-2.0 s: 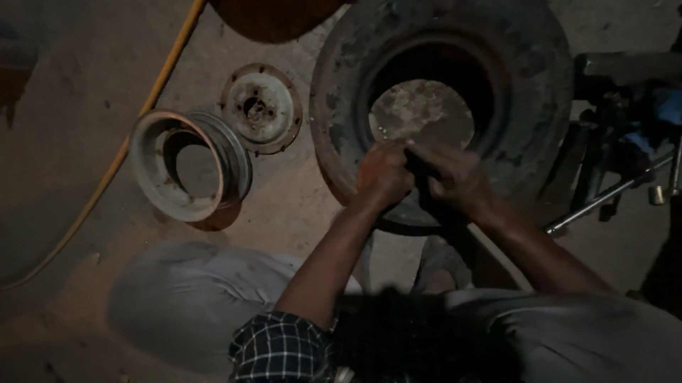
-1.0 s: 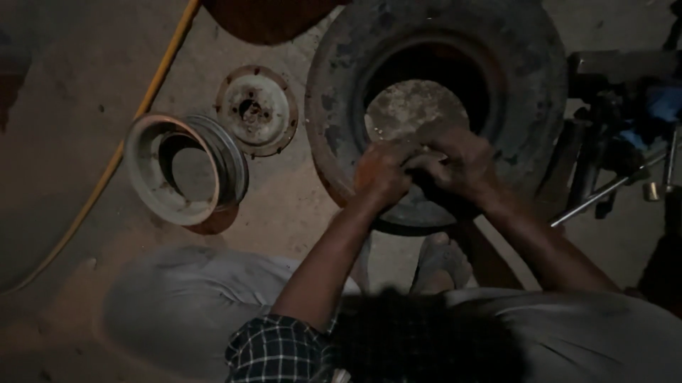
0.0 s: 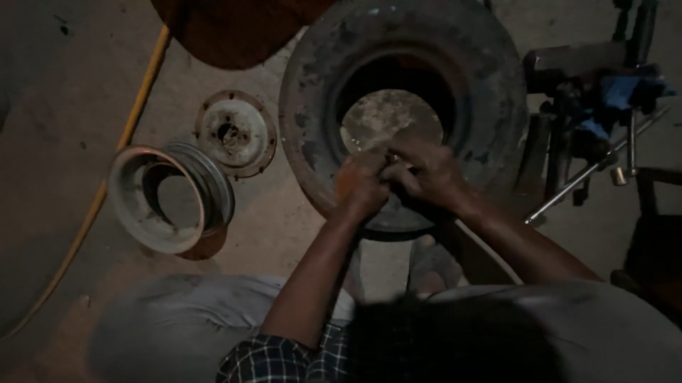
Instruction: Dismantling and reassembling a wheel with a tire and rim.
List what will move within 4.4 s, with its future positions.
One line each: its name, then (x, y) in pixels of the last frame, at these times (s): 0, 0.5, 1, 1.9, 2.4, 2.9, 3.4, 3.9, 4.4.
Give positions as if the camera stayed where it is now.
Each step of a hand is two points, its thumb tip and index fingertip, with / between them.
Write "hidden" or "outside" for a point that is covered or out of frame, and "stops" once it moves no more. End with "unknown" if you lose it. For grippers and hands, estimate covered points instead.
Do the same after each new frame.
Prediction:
air inflator with orange hose: (641, 34) (641, 34) (641, 34) (641, 34) (641, 34) (641, 34) (642, 14) outside (610, 59)
left hand: (384, 173)/(387, 157) (381, 176)/(385, 155) (385, 175)/(383, 165) (379, 172)/(389, 159) (392, 167)/(390, 155) (394, 171)/(391, 160) (393, 178)/(399, 165) (392, 183)/(390, 182) (385, 174)/(391, 143)

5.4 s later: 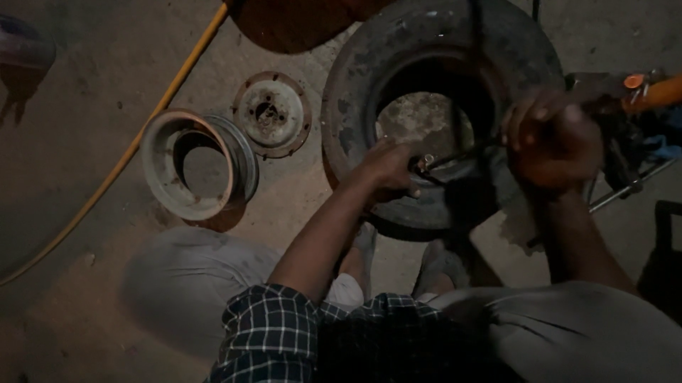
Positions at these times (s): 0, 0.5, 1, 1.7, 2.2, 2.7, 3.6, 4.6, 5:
air inflator with orange hose: (554, 126) (525, 145) (495, 172) (497, 157) (500, 159) (506, 144) (594, 147) (564, 138) (561, 137)
left hand: (416, 196)/(413, 166) (417, 194)/(408, 170) (410, 183)/(405, 168) (417, 190)/(417, 156) (416, 191)/(409, 152) (414, 192)/(412, 166) (407, 173)/(411, 158) (414, 206)/(422, 156) (413, 205)/(422, 153)
right hand: (568, 115)/(536, 120) (517, 145)/(510, 158) (492, 148)/(502, 154) (460, 151)/(468, 161) (473, 152)/(482, 169) (480, 140)/(494, 156) (588, 132)/(587, 166) (561, 137)/(538, 142) (559, 171)/(543, 129)

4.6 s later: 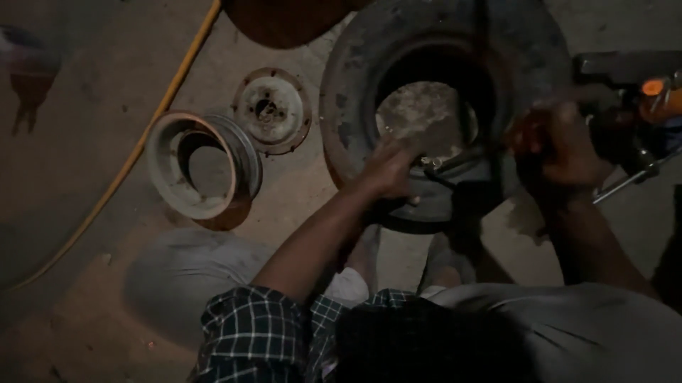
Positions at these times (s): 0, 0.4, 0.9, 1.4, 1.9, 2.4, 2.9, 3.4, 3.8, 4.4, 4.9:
black rubber tire: (444, 96) (444, 96) (444, 96) (444, 96) (444, 96) (444, 96) (444, 96) (464, 83) (456, 80) (464, 83) (464, 83)
air inflator with orange hose: (565, 122) (558, 122) (541, 158) (532, 158) (534, 147) (625, 91) outside outside stops
left hand: (416, 198)/(423, 146) (415, 197)/(422, 143) (420, 195)/(411, 157) (417, 196)/(406, 165) (417, 199)/(415, 161) (415, 196)/(420, 152) (456, 78)/(439, 59) (483, 54)/(458, 41) (492, 56)/(482, 62) (247, 194)/(223, 179) (199, 190)/(191, 192)
right hand: (565, 121)/(540, 127) (563, 158)/(544, 114) (515, 136)/(534, 144) (528, 146)/(513, 159) (527, 136)/(509, 152) (590, 117)/(584, 104) (550, 59)/(598, 14) (525, 56)/outside (514, 67)/(568, 18) unknown

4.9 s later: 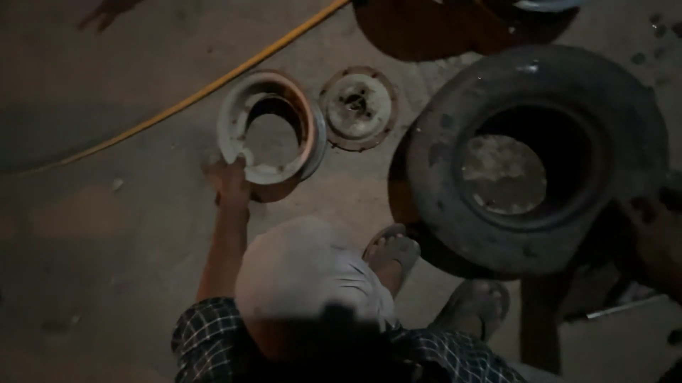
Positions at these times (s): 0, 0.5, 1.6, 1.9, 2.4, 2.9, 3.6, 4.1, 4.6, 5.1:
white wheel rim half: (266, 128) (324, 85) (453, 132) (463, 117) (443, 115) (434, 111) (436, 107) (446, 116) (481, 118) (553, 104)
left hand: (242, 156)/(230, 154) (261, 41)/(255, 29) (394, 119)/(401, 120) (436, 91)/(421, 62) (383, 55)/(399, 64) (358, 71)/(386, 81) (399, 36)/(398, 62) (439, 51)/(417, 75) (437, 139)/(428, 69) (475, 80)/(520, 34)
right hand: (613, 233)/(617, 217) (608, 230)/(614, 208) (517, 123)/(524, 110) (504, 145)/(503, 139) (481, 161)/(490, 142) (468, 161)/(473, 152) (474, 166)/(472, 170) (509, 115)/(534, 84) (545, 85)/(561, 47) (645, 182)/(656, 180)

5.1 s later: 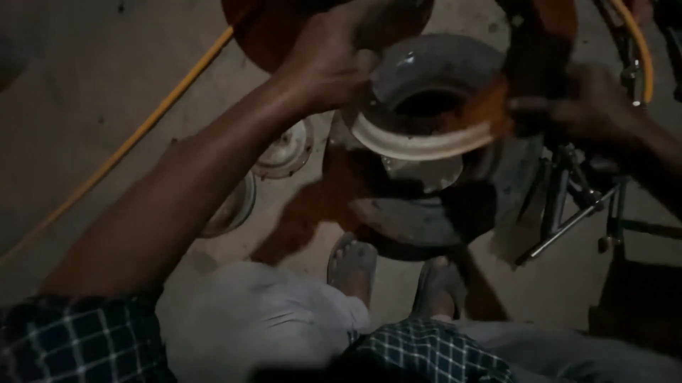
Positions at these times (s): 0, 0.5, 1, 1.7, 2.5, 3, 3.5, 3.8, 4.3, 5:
white wheel rim half: (453, 59) (494, 131) (502, 135) (495, 130) (489, 134) (464, 147) (465, 146) (462, 145) (459, 137) (442, 139)
left hand: (369, 52)/outside (446, 94)/(493, 57) (466, 102)/(502, 62) (465, 85)/(484, 58) (450, 88)/(453, 79) (422, 69)/(402, 13) (410, 112)/(409, 41) (416, 110)/(398, 30) (413, 116)/(398, 35) (392, 116)/(383, 55)
right hand: (557, 111)/(566, 106) (517, 185)/(520, 171) (526, 185)/(529, 175) (525, 180)/(528, 172) (571, 159)/(599, 149) (464, 24)/outside (449, 34)/outside (472, 4)/outside (481, 56)/(494, 33) (422, 188)/(428, 190)

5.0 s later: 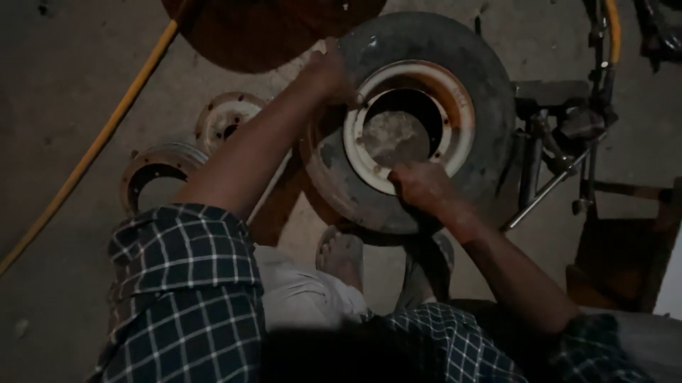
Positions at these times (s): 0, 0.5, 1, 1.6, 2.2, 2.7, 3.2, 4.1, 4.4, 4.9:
black rubber tire: (408, 123) (408, 123) (408, 123) (408, 123) (408, 123) (408, 123) (408, 123) (430, 98) (432, 96) (445, 68)
white wheel rim half: (409, 128) (418, 123) (413, 123) (422, 141) (420, 143) (415, 144) (403, 115) (433, 101) (438, 99) (490, 47)
rusty gray wheel rim half: (163, 184) (163, 184) (163, 184) (163, 184) (163, 184) (163, 184) (163, 184) (182, 182) (178, 190) (254, 152)
left hand: (357, 111)/(339, 51) (369, 101)/(330, 32) (401, 94)/(384, 38) (396, 106)/(399, 57) (403, 131)/(403, 82) (392, 122)/(400, 74) (357, 84)/(352, 51) (197, 216)/(187, 224) (174, 214)/(150, 221) (246, 189)/(228, 170)
right hand: (396, 180)/(402, 181) (404, 159)/(408, 150) (429, 96)/(439, 46) (445, 129)/(428, 88) (442, 144)/(431, 124) (434, 139)/(427, 119) (402, 126)/(406, 109) (346, 134)/(382, 122) (355, 133)/(388, 109) (450, 54)/(441, 71)

